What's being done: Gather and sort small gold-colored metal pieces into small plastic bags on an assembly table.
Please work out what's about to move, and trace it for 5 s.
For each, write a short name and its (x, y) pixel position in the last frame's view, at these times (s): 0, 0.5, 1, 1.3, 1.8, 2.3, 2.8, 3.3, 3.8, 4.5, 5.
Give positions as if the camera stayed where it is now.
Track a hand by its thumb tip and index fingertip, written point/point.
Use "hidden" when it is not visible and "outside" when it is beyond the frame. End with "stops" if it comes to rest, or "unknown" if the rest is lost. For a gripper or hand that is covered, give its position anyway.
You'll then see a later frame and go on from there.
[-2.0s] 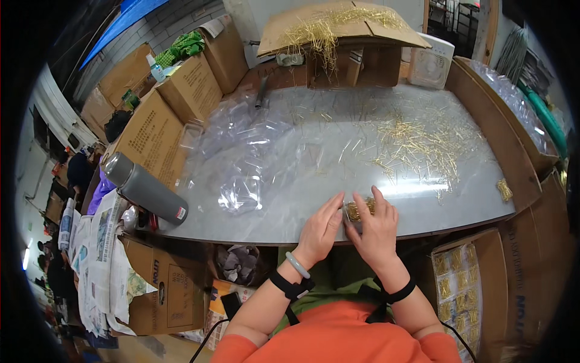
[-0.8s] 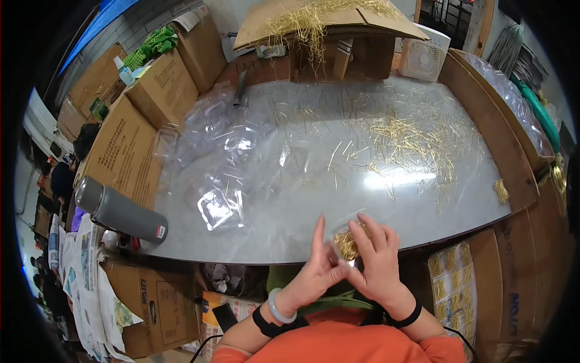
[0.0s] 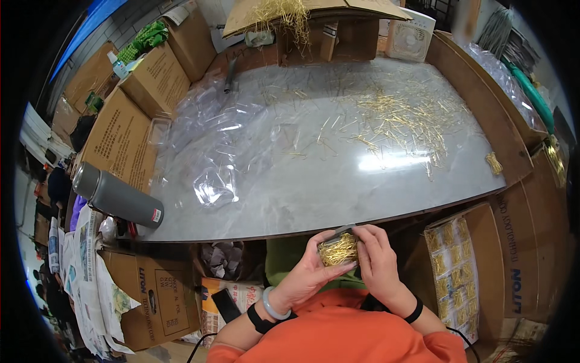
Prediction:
clear plastic pack of gold pins: (337, 250) (349, 245) (348, 221) (344, 221) (338, 223) (334, 222) (331, 222) (328, 225) (331, 225) (327, 231) (329, 233)
left hand: (341, 267)/(336, 232) (343, 242)/(349, 225) (324, 215)/(337, 207) (317, 214)/(332, 206) (310, 215)/(328, 208) unknown
right hand: (362, 243)/(357, 228) (370, 227)/(369, 214) (360, 239)/(369, 240) (360, 231)/(363, 238) (361, 226)/(359, 239) (363, 213)/(368, 231) (379, 181)/(374, 189) (344, 220)/(342, 208) (363, 190)/(387, 156) (318, 245)/(324, 208) (320, 251)/(322, 212)

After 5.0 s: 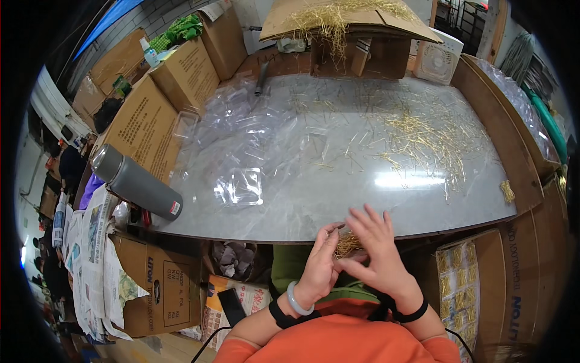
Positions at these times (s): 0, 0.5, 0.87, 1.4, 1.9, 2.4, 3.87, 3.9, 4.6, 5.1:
clear plastic pack of gold pins: (349, 244) (350, 238) (362, 238) (365, 239) (365, 242) (360, 239) (353, 235) (355, 234) (367, 203) (367, 200)
left hand: (331, 230)/(343, 223) (324, 227)/(338, 221) (328, 226)/(344, 223) (330, 227)/(347, 226) (331, 228)/(348, 228) (328, 229)/(346, 229) (328, 226)/(345, 220) (330, 225)/(345, 219) (357, 231)/(356, 201) (353, 229)/(355, 203)
right hand: (339, 261)/(345, 223) (350, 256)/(357, 221) (377, 233)/(376, 231) (380, 233)/(381, 229) (362, 231)/(364, 224) (367, 234)/(372, 227) (345, 249)/(353, 222) (345, 248)/(352, 222) (374, 230)/(388, 201) (372, 232)/(372, 207)

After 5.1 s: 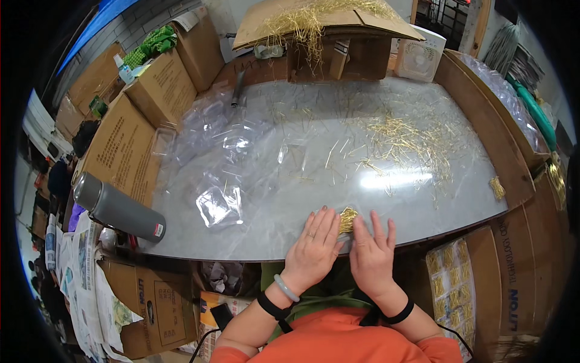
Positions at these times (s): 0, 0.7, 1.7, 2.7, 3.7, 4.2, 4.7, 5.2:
clear plastic pack of gold pins: (346, 221) (341, 223) (485, 201) (490, 194) stops
small bunch of loose gold pins: hidden hidden hidden hidden (337, 203) (338, 204) (344, 212) (353, 216)
left hand: (338, 242)/(337, 216) (342, 250)/(317, 204) (329, 250)/(309, 207) (326, 241)/(307, 209) (323, 237)/(301, 203) (331, 235)/(294, 200) (331, 236)/(294, 201) (352, 250)/(338, 209)
right hand: (357, 243)/(355, 219) (361, 212)/(361, 197) (495, 209)/(498, 208) (343, 181)/(341, 154) (325, 194)/(319, 173) (308, 180)/(304, 161) (341, 225)/(327, 199) (357, 215)/(358, 187)

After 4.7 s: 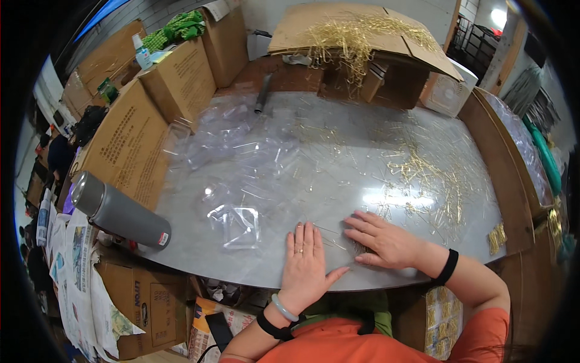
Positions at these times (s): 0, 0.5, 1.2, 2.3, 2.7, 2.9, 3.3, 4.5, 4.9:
small bunch of loose gold pins: (362, 247) (369, 251) (371, 252) (367, 245) (365, 248) (367, 246) (368, 250) (357, 263) (358, 263)
left hand: (345, 268)/(314, 229) (362, 283)/(356, 243) (371, 268)/(347, 232) (372, 264)/(355, 229) (361, 263)/(361, 240) (361, 260)/(364, 235) (361, 262)/(364, 241) (358, 274)/(357, 243) (359, 273)/(359, 255)
right hand: (357, 259)/(347, 231) (374, 251)/(380, 224) (367, 230)/(360, 223) (378, 237)/(384, 232) (370, 225)/(361, 220) (372, 224)/(360, 217) (375, 232)/(369, 226) (370, 271)/(363, 257) (377, 242)/(371, 230)

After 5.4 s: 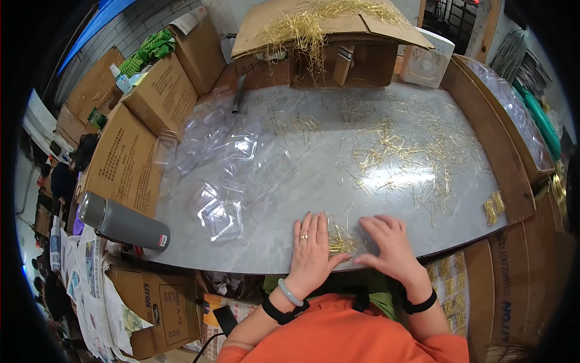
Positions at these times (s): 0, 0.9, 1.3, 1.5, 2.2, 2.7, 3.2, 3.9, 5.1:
left hand: (348, 255)/(324, 215) (345, 254)/(343, 222) (349, 255)/(341, 231) (349, 256)/(344, 230) (348, 257)/(341, 226) (324, 261)/(315, 220) (322, 252)/(329, 230) (341, 257)/(338, 221) (342, 258)/(341, 222)
right hand: (368, 242)/(363, 224) (362, 245)/(358, 216) (369, 244)/(369, 233) (362, 243)/(361, 235) (360, 251)/(356, 239) (342, 258)/(341, 236) (347, 254)/(344, 240) (342, 250)/(344, 220) (363, 255)/(364, 225)

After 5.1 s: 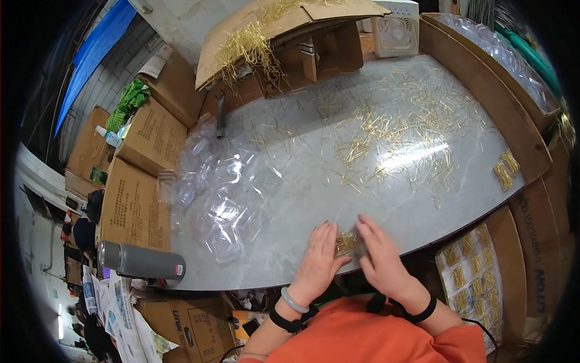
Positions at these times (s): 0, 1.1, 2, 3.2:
small bunch of loose gold pins: (345, 242) (339, 243) (331, 246) (345, 233)
left hand: (346, 259)/(335, 224) (339, 257)/(329, 220) (332, 256)/(326, 235) (305, 245)/(300, 237)
right hand: (364, 253)/(357, 224) (346, 254)/(338, 224) (354, 253)/(338, 236) (367, 239)/(353, 225)

